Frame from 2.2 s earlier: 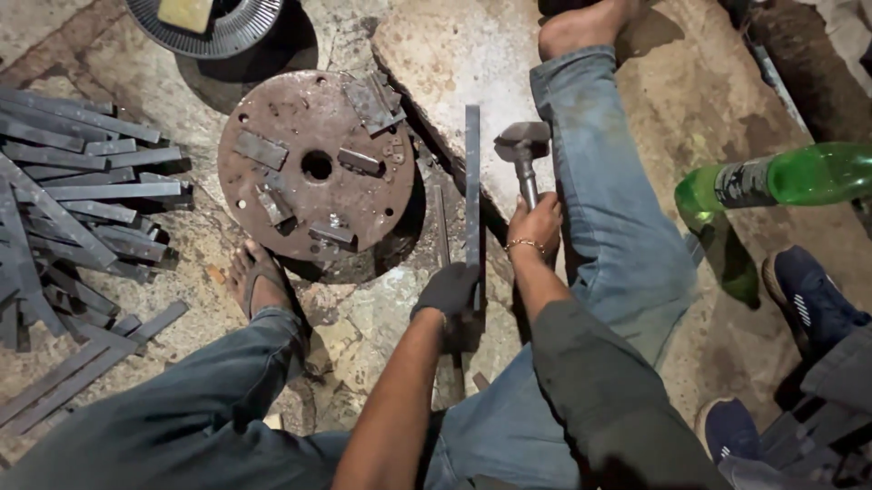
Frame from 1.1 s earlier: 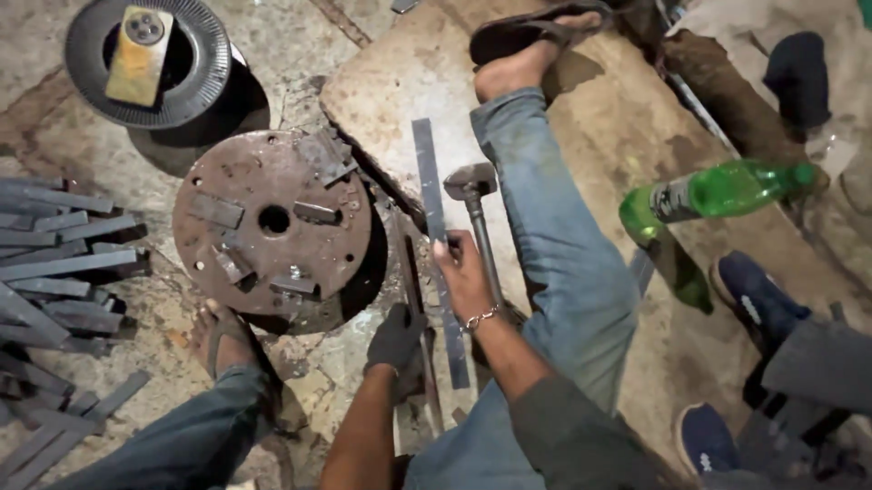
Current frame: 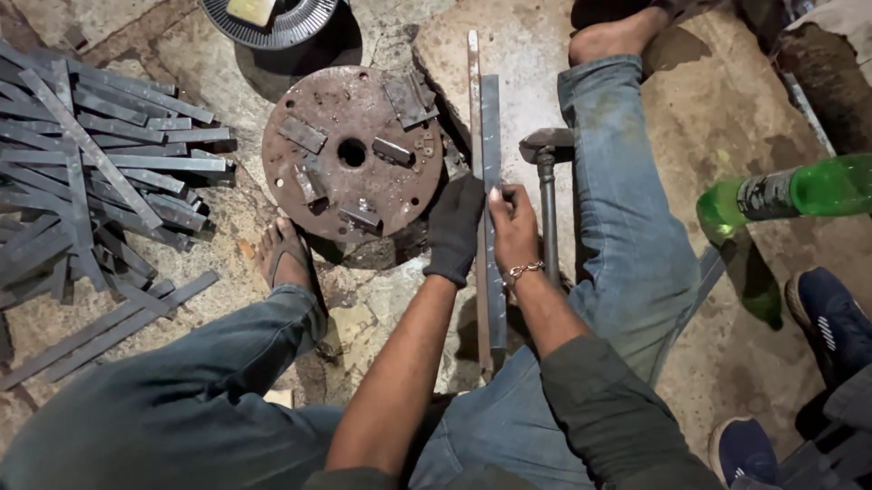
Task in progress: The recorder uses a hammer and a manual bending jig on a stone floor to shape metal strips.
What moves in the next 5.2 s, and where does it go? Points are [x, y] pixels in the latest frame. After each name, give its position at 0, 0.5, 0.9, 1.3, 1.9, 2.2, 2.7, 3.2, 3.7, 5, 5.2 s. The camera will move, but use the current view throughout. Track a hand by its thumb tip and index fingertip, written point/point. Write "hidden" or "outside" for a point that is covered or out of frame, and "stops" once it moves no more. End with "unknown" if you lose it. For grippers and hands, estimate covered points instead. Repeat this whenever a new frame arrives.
flat blue-grey metal strip: [493, 211] [495, 204] [493, 202] [491, 204] [493, 206] [492, 209] [499, 213] [485, 213] [488, 210] [429, 227] [399, 229]
long thin rusty metal bar: [480, 201] [482, 197] [479, 198] [477, 200] [479, 200] [479, 201] [468, 197] [469, 200] [471, 203] [449, 295] [419, 296]
left hand: [476, 184]/[474, 179] [479, 191]/[480, 186] [477, 190]/[477, 182] [476, 191]/[475, 184] [479, 191]/[477, 184] [474, 193]/[474, 187] [463, 186]/[467, 185] [468, 188]/[471, 183] [471, 192]/[472, 187] [459, 291]/[456, 283] [450, 281]/[447, 284]
right hand: [493, 192]/[493, 197] [496, 188]/[496, 193] [493, 189]/[492, 195] [491, 191]/[490, 195] [493, 190]/[490, 191] [497, 192]/[494, 191] [501, 199]/[497, 189] [486, 204]/[489, 191] [487, 203]/[489, 188] [441, 241]/[434, 218] [428, 233]/[402, 220]

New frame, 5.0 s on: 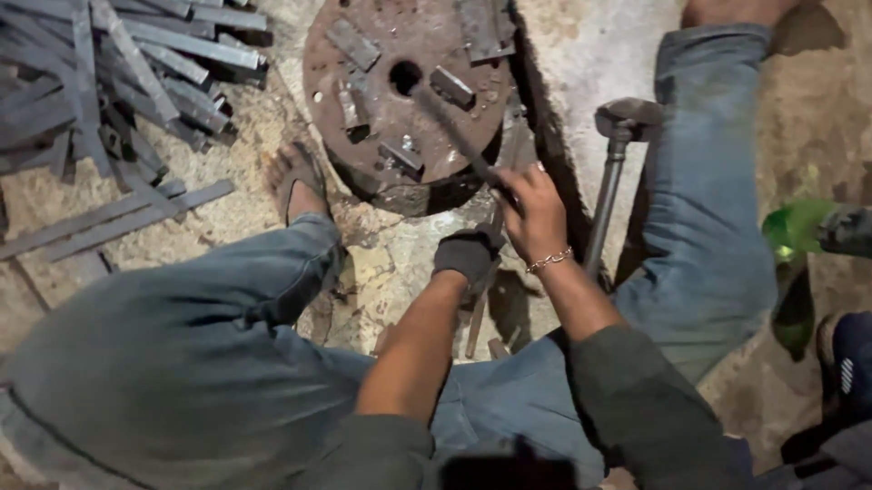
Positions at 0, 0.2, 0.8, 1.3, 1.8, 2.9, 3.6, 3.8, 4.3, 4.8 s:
flat blue-grey metal strip: [493, 177] [455, 172] [441, 95] [436, 81] [499, 86] [431, 95] [436, 86] [423, 110] [413, 128] [439, 93]
long thin rusty metal bar: [490, 255] [457, 249] [466, 227] stops
hammer with metal handle: [614, 163] [614, 163] [614, 163] [597, 131] [599, 145] [467, 147] [490, 150] [455, 150] [457, 144] [466, 148]
left hand: [496, 252]/[492, 242] [487, 239]/[481, 240] [393, 152]/[378, 162] [397, 156]/[383, 153] [472, 163]/[447, 135] [385, 166]/[380, 174] [387, 164]/[383, 167] [382, 179]/[370, 185] [373, 191]/[365, 192] [398, 153]/[391, 162]
right hand: [502, 195]/[502, 168] [486, 183]/[461, 163] [437, 116]/[429, 109] [573, 156]/[611, 145] [588, 179]/[601, 187] [471, 190]/[490, 190] [473, 180]/[494, 167] [462, 191]/[486, 187] [462, 188]/[481, 186] [469, 190]/[492, 192]

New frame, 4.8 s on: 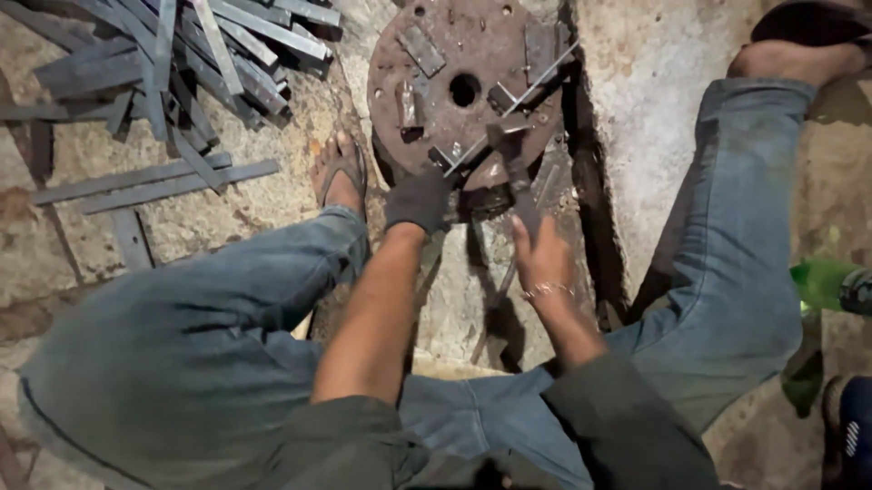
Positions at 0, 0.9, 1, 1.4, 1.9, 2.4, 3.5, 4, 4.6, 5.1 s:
flat blue-grey metal strip: [500, 120] [518, 99] [520, 100] [501, 118] [478, 128] [475, 133] [629, 151] [738, 176] [638, 209] [627, 218]
long thin rusty metal bar: [512, 268] [512, 268] [512, 268] [512, 268] [512, 268] [512, 268] hidden hidden [530, 242] [600, 196]
hammer with metal handle: [519, 180] [517, 184] [528, 184] [514, 192] [539, 173] [531, 160] [662, 185] stops
left hand: [448, 172]/[438, 177] [453, 177]/[444, 173] [460, 176]/[447, 172] [432, 187]/[426, 190] [423, 205]/[410, 207] [419, 214]/[402, 221] [658, 187]/[672, 220] [692, 169]/[690, 157] [535, 247]/[522, 241] [602, 180]/[591, 161]
right hand: [514, 222]/[536, 227] [512, 231]/[532, 234] [513, 225]/[532, 229] [507, 231]/[528, 233] [523, 214]/[540, 218] [515, 206]/[535, 207] [624, 194]/[667, 190] [663, 192]/[678, 192] [640, 210]/[643, 192] [629, 210]/[632, 195]

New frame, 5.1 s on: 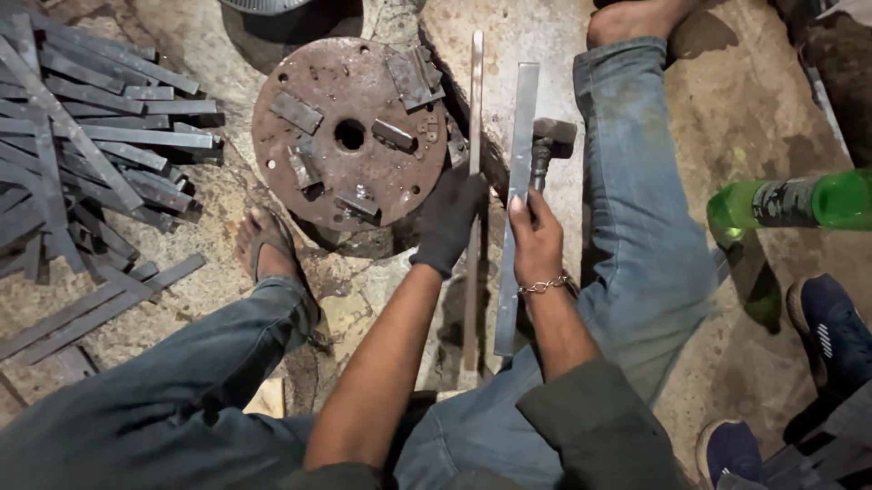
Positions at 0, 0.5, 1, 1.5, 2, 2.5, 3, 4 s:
flat blue-grey metal strip: [516, 208] [495, 215] [495, 211] [495, 212] [494, 211] [525, 188] [498, 208] [498, 205]
left hand: [480, 184]/[471, 168] [476, 170]/[477, 161] [478, 174]/[476, 164] [478, 174]/[476, 167] [477, 178]/[475, 165] [464, 173]/[467, 158] [482, 187]/[480, 166] [478, 169]/[475, 158]
right hand: [513, 202]/[516, 186] [494, 204]/[491, 187] [494, 201]/[492, 185] [492, 202]/[489, 188] [491, 202]/[487, 187] [543, 189]/[514, 201] [497, 199]/[505, 175] [496, 196]/[503, 170]

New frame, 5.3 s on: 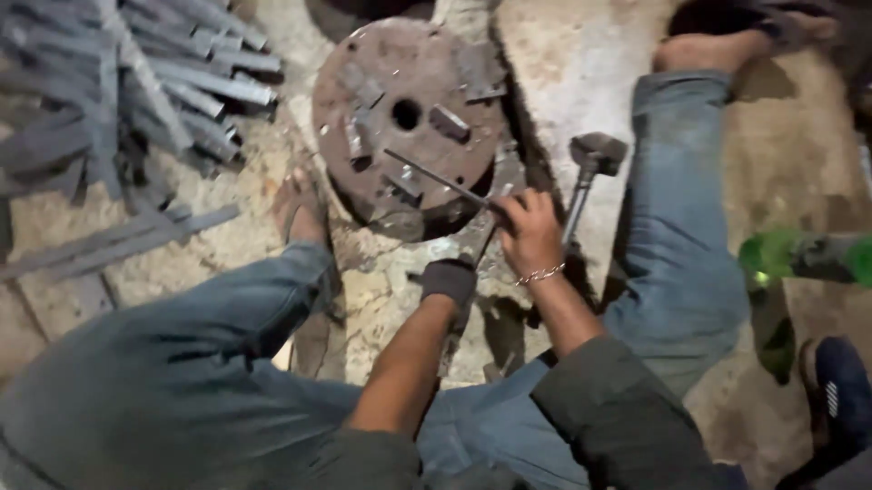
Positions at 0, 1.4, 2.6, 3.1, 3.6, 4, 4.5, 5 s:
flat blue-grey metal strip: [480, 201] [458, 155] [451, 139] [437, 155] [436, 167] [448, 150] stops
long thin rusty metal bar: [471, 267] [464, 289] stops
hammer with metal handle: [583, 184] [582, 190] [457, 213] [454, 209] [462, 210] [459, 207] [451, 213] [462, 202]
left hand: [466, 265]/[463, 273] [398, 223]/[395, 223] [397, 214]/[397, 213] [387, 243]/[382, 241] [386, 248]/[383, 249] [397, 218]/[398, 215] [405, 221]/[400, 217] [399, 230]/[392, 234]
right hand: [499, 219]/[497, 199] [559, 211]/[598, 200] [470, 246]/[490, 247] [468, 250]/[492, 251] [470, 247]/[491, 250] [469, 244]/[491, 242] [462, 251]/[484, 251] [469, 242]/[491, 245]

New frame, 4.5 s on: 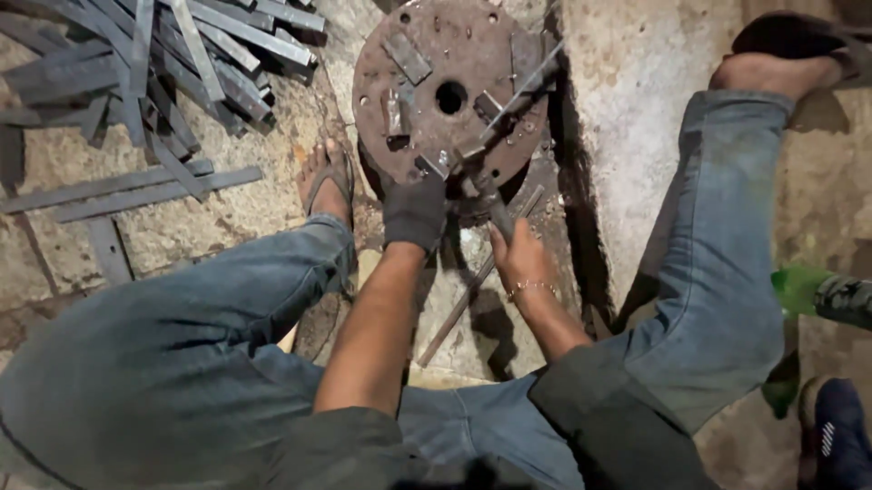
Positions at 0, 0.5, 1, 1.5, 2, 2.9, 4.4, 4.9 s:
flat blue-grey metal strip: [488, 133] [490, 130] [472, 147] [465, 142] [519, 127] [628, 194] [552, 206] [546, 203]
long thin rusty metal bar: [481, 275] [481, 275] [481, 275] [481, 275] [481, 275] [481, 275] [546, 182] [538, 196]
hammer with metal handle: [489, 195] [501, 184] [518, 165] [529, 175] [644, 194] [639, 189] stops
left hand: [439, 196]/[433, 192] [430, 205]/[422, 208] [419, 222]/[412, 224] [421, 222]/[409, 225] [537, 204]/[537, 231] [543, 165]/[532, 156] [558, 123]/[557, 111] [531, 149]/[541, 130]
right hand: [496, 234]/[517, 237] [503, 227]/[524, 233] [513, 209]/[527, 216] [523, 215]/[543, 225] [605, 221]/[637, 207] [632, 200]/[619, 204] [559, 189]/[570, 171] [549, 201]/[558, 190]

